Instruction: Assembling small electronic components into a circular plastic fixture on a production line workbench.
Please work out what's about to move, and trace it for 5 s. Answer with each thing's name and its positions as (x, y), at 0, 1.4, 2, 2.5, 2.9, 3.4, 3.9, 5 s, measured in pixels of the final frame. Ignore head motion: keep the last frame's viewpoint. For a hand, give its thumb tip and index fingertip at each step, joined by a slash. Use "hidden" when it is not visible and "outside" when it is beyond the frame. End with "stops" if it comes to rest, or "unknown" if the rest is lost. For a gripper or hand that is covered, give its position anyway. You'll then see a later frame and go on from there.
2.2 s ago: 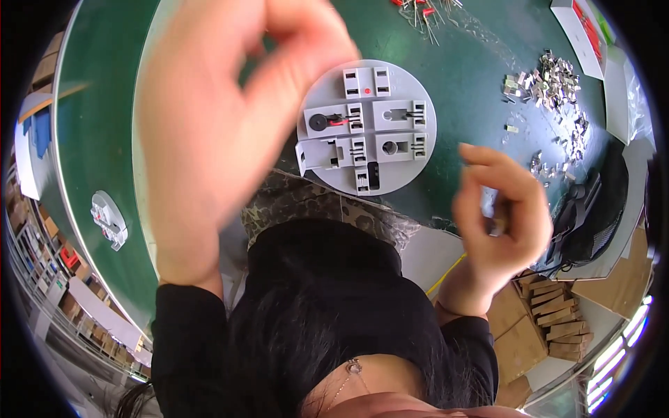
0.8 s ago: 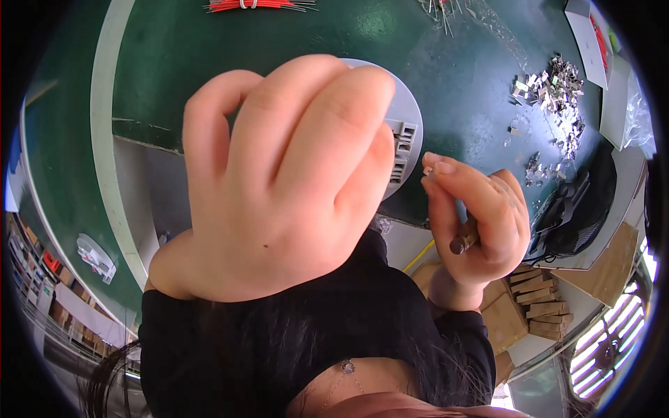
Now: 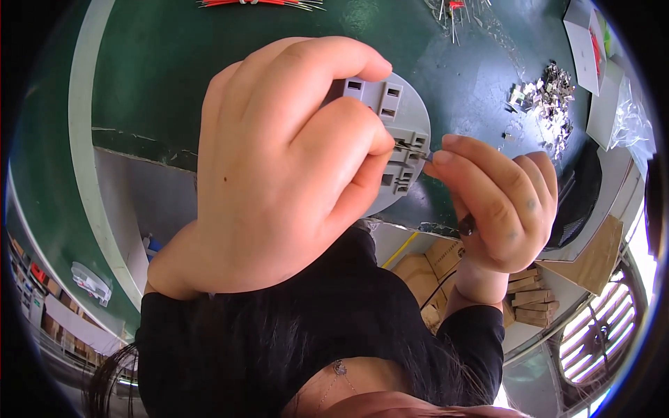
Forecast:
round grey plastic fixture: (397, 141) (408, 145) (411, 152) (420, 161) (412, 157) (415, 157) (415, 159) hidden
thin metal pick tool: (467, 225) (487, 237) (510, 198) (504, 184) (454, 233) (474, 217) (477, 220) (462, 224)
red LED with wire leads: (402, 147) (417, 143) (422, 155) (427, 158) (418, 156) (420, 159) (420, 162) hidden
small metal clip: hidden hidden hidden hidden (425, 156) (443, 163) (449, 173) (438, 175)
left hand: (345, 138)/(356, 136) (363, 126)/(380, 130) (367, 144)/(385, 148) (370, 142)/(389, 147) (369, 145)/(387, 148) (371, 152)/(390, 152) (372, 158)/(387, 157) unknown
right hand: (434, 171)/(446, 152) (460, 176)/(475, 174) (479, 143)/(499, 133) (468, 106)/(476, 92) (418, 173)/(435, 164) (428, 173)/(455, 166) (429, 178)/(455, 181) (426, 178)/(449, 185)

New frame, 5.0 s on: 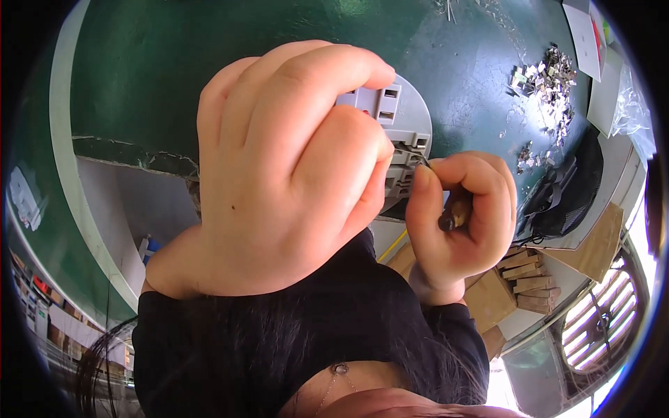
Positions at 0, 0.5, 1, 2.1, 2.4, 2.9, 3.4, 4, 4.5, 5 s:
round grey plastic fixture: hidden (404, 138) (398, 130) (383, 122) (383, 116) (392, 118) hidden (57, 244) stops
round grey plastic fixture: (24, 199) (24, 199) (24, 199) (24, 199) (24, 199) (24, 199) (24, 199) hidden (375, 104) (375, 104)
thin metal pick tool: (455, 212) (435, 224) (423, 239) (430, 178) (462, 173) (477, 142) (516, 147) (553, 189) (535, 189) (513, 191)
red LED with wire leads: hidden (402, 146) (395, 135) (411, 139) (416, 132) (431, 132) hidden hidden hidden hidden
small metal clip: (424, 161) (413, 147) hidden hidden hidden hidden hidden hidden hidden hidden
right hand: (412, 166)/(436, 170) (436, 180)/(432, 158) (435, 179)/(426, 151) (553, 397)/(499, 289) (594, 376)/(537, 288) unknown

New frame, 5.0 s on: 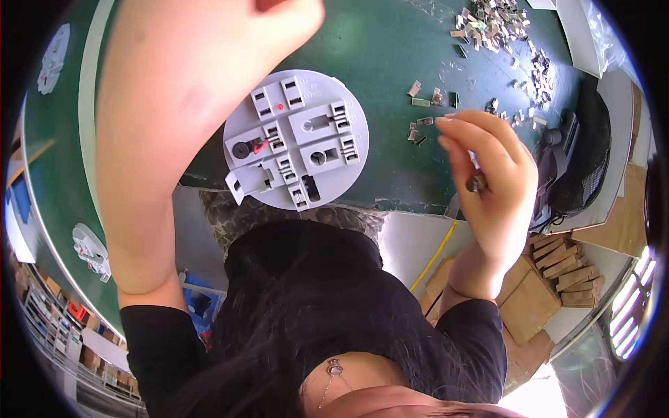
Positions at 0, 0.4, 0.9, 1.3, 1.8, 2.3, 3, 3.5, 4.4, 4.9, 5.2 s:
round grey plastic fixture: (296, 139) (296, 139) (291, 135) (304, 133) (306, 141) (315, 140) (320, 139) (292, 138) (305, 149) (314, 144) (314, 139)
thin metal pick tool: (477, 181) (434, 223) (357, 226) (354, 240) (389, 199) (360, 202) (335, 207) (483, 217) (384, 175) (367, 168) (355, 164)
red LED with wire leads: hidden (260, 177) (257, 138) (275, 137) (275, 139) (274, 141) (269, 143) (269, 122) (269, 140) (272, 137) (266, 131)
small metal clip: hidden hidden hidden (308, 172) (332, 135) (312, 139) (300, 137) hidden hidden hidden hidden
small metal clip: hidden hidden hidden hidden hidden hidden hidden hidden (329, 125) (322, 140) (313, 136)
left hand: (309, 2)/outside (239, 190)/(234, 183) (233, 144)/(226, 141) (242, 153)/(236, 144) (244, 150)/(240, 141) (245, 154)/(234, 147) (242, 155)/(230, 148) (235, 133)/(228, 129) (240, 151)/(232, 146) (244, 149)/(233, 143) (239, 145)/(227, 139)
right hand: (457, 138)/(454, 121) (400, 168)/(394, 157) (333, 189)/(307, 165) (335, 193)/(304, 166) (347, 145)/(339, 129) (336, 147)/(315, 123) (324, 144)/(300, 127) (423, 154)/(402, 124) (340, 135)/(330, 118) (321, 157)/(334, 150) (312, 150)/(322, 140)

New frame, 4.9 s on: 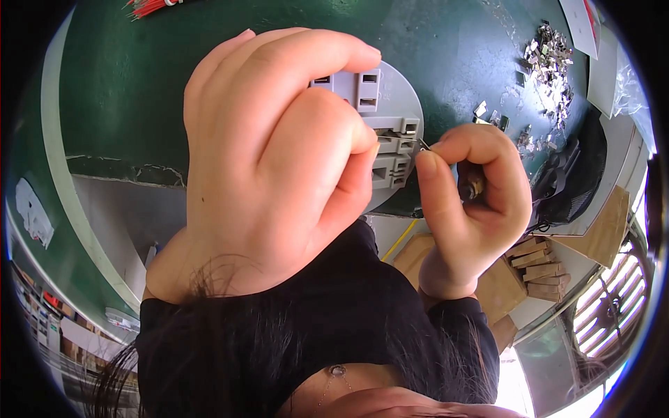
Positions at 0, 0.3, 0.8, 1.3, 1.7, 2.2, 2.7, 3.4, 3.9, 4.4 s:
round grey plastic fixture: (378, 134) (377, 125) (375, 133) (386, 139) (383, 142) (362, 124) (312, 124) hidden hidden hidden
round grey plastic fixture: (33, 212) (33, 212) (33, 212) (33, 212) (33, 212) (33, 212) (33, 212) (106, 183) (348, 88) (348, 88)
thin metal pick tool: (470, 185) (464, 180) (413, 206) (430, 229) (463, 200) (437, 174) (463, 160) (517, 206) (492, 164) (490, 179)
red LED with wire leads: (387, 134) (383, 125) (379, 133) (396, 122) (394, 136) (394, 129) hidden hidden hidden hidden
small metal clip: (423, 144) (416, 138) (392, 136) hidden hidden hidden hidden hidden hidden hidden
small metal clip: hidden hidden hidden hidden hidden hidden hidden hidden (465, 122) (452, 112)
left hand: (329, 136)/(341, 133) (323, 129)/(333, 125) (329, 139)/(339, 134) (357, 136)/(356, 122) (350, 134)/(352, 137) (317, 203)/(367, 145) (280, 204)/(305, 102) (157, 220)/(55, 171) outside unknown
right hand: (416, 160)/(439, 159) (409, 151)/(431, 147) (438, 156)/(424, 145) (448, 176)/(424, 150) (544, 415)/(518, 344) outside/(497, 320) (599, 377)/(551, 331) (489, 164)/(498, 155) (470, 131)/(483, 128) (449, 111)/(478, 108)

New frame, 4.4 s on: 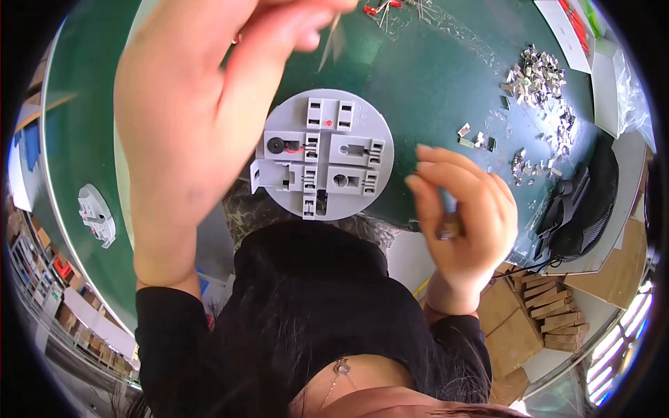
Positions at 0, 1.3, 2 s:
round grey plastic fixture: (324, 154) (348, 130) (342, 129)
thin metal pick tool: (451, 227) (429, 211) (413, 212)
red LED with wire leads: (332, 37) (353, 131) hidden
small metal clip: (415, 172) (386, 157) (372, 154)
left hand: (301, 23)/(318, 8) (310, 138)/(320, 123) (300, 155)/(309, 141)
right hand: (417, 171)/(434, 167) (385, 163)/(398, 143) (379, 165)/(376, 140)

